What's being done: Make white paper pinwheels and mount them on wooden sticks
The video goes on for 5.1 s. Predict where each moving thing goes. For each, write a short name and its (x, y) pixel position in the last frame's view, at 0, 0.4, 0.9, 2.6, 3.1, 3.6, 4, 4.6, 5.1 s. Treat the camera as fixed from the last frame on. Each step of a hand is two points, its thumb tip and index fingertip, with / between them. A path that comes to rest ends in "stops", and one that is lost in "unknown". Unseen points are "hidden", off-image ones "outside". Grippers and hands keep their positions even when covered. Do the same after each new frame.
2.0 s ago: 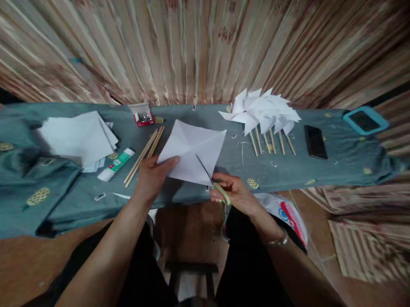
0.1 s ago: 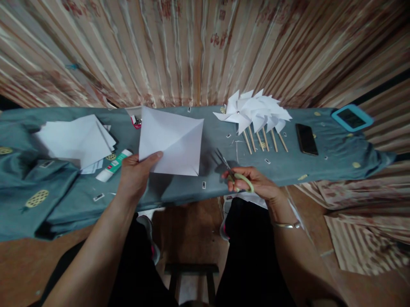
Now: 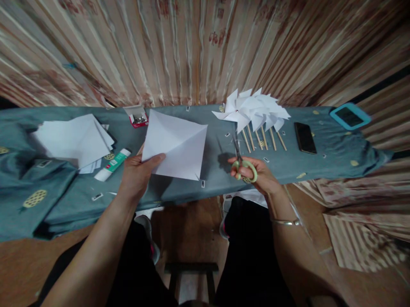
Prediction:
creased white paper square: (175, 146) (201, 178) (200, 183) (152, 137) (166, 140) stops
green-handled scissors: (240, 160) (235, 157) (227, 167) (197, 190) stops
left hand: (168, 155)/(163, 153) (190, 175)/(187, 169) (191, 178)/(188, 172) (171, 148)/(159, 140) (177, 154)/(167, 145) (177, 153)/(168, 148) (178, 154)/(170, 149) (176, 153)/(167, 146) (176, 153)/(165, 143)
right hand: (236, 169)/(229, 162) (224, 167)/(227, 147) (219, 178)/(219, 160) (189, 206)/(192, 197) (189, 201)/(190, 197) (188, 203)/(188, 198) stops

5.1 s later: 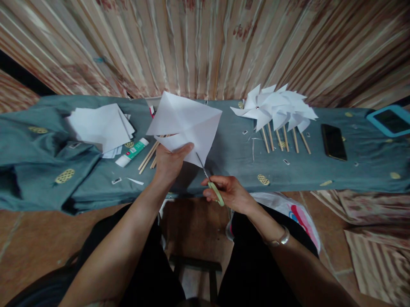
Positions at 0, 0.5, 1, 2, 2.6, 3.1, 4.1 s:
creased white paper square: (186, 128) (185, 128) (184, 129) (192, 135) (192, 135) (192, 135) (197, 139)
left hand: (194, 144)/(183, 133) (194, 144)/(184, 135) (192, 141)/(182, 132) (199, 148)/(189, 136) (198, 147)/(188, 136) (198, 148)/(188, 136) (201, 153)/(195, 146)

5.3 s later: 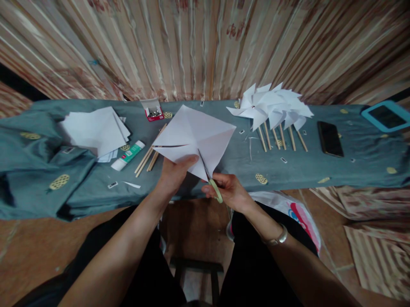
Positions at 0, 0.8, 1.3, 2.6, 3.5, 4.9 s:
creased white paper square: (195, 142) (197, 144) (196, 144) (196, 144) (186, 145) (205, 135)
green-handled scissors: (210, 178) (211, 179) (211, 179) (211, 179) (257, 149) (239, 145)
left hand: (198, 156)/(191, 145) (200, 157)/(193, 145) (200, 157)/(194, 148) (200, 157)/(194, 150) (188, 158)/(178, 144) (189, 148)/(192, 146)
right hand: (200, 191)/(204, 190) (200, 190)/(204, 190) (200, 189)/(204, 190) (200, 190)/(203, 190) (248, 151)/(241, 151) (223, 149)/(229, 145)

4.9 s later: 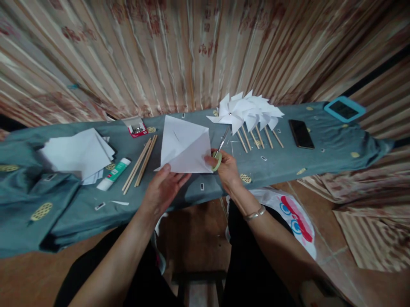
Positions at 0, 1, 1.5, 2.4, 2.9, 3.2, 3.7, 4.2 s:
creased white paper square: (185, 148) (151, 146) (161, 147) (161, 148) (160, 148) (160, 149) (168, 151) (167, 151)
green-handled scissors: (218, 152) (194, 186) (195, 190) stops
left hand: (170, 162)/(175, 158) (167, 161)/(159, 153) (174, 162)/(166, 153) (173, 165)/(167, 156) (173, 166)/(165, 156) (172, 166)/(165, 154) (177, 169)/(170, 157) (177, 169)/(170, 159)
right hand: (204, 158)/(210, 153) (185, 197)/(186, 195) (186, 203)/(188, 202) (185, 205)/(189, 202) (185, 207)/(187, 201) (185, 208)/(188, 201) (184, 204)/(189, 201) (184, 204)/(188, 201)

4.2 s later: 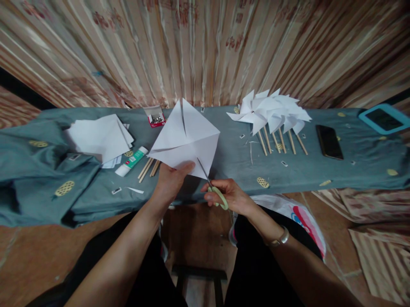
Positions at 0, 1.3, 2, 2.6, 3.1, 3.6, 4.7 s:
creased white paper square: (187, 142) (194, 146) (193, 147) (195, 148) (196, 150) (196, 150) (181, 142)
green-handled scissors: (211, 186) (213, 185) (213, 184) (213, 183) (213, 184) (213, 183) (233, 180)
left hand: (196, 162)/(188, 151) (201, 166)/(194, 155) (200, 167)/(193, 155) (203, 170)/(197, 160) (203, 169)/(198, 159) (203, 170)/(197, 157) (188, 160)/(183, 146)
right hand: (201, 200)/(203, 197) (203, 197)/(203, 193) (202, 199)/(206, 192) (202, 197)/(209, 192) (202, 194)/(208, 193) (201, 195)/(209, 193) (228, 191)/(224, 186)

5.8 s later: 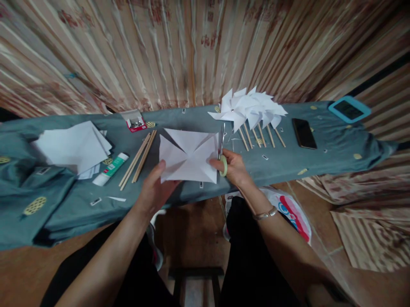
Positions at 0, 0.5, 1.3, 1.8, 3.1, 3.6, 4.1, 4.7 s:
creased white paper square: (189, 157) (185, 151) (160, 139) (168, 142) (167, 144) (166, 143) (169, 144) (170, 145)
green-handled scissors: (221, 154) (213, 154) (199, 187) stops
left hand: (168, 159)/(181, 156) (193, 168)/(185, 156) (169, 154)/(162, 146) (176, 158)/(170, 153) (176, 158)/(168, 149) (175, 157)/(168, 149) (176, 160)/(170, 151) (178, 161)/(173, 155)
right hand: (207, 162)/(211, 159) (199, 159)/(204, 156) (188, 200)/(191, 198) (188, 195)/(192, 198) (187, 199)/(191, 198) stops

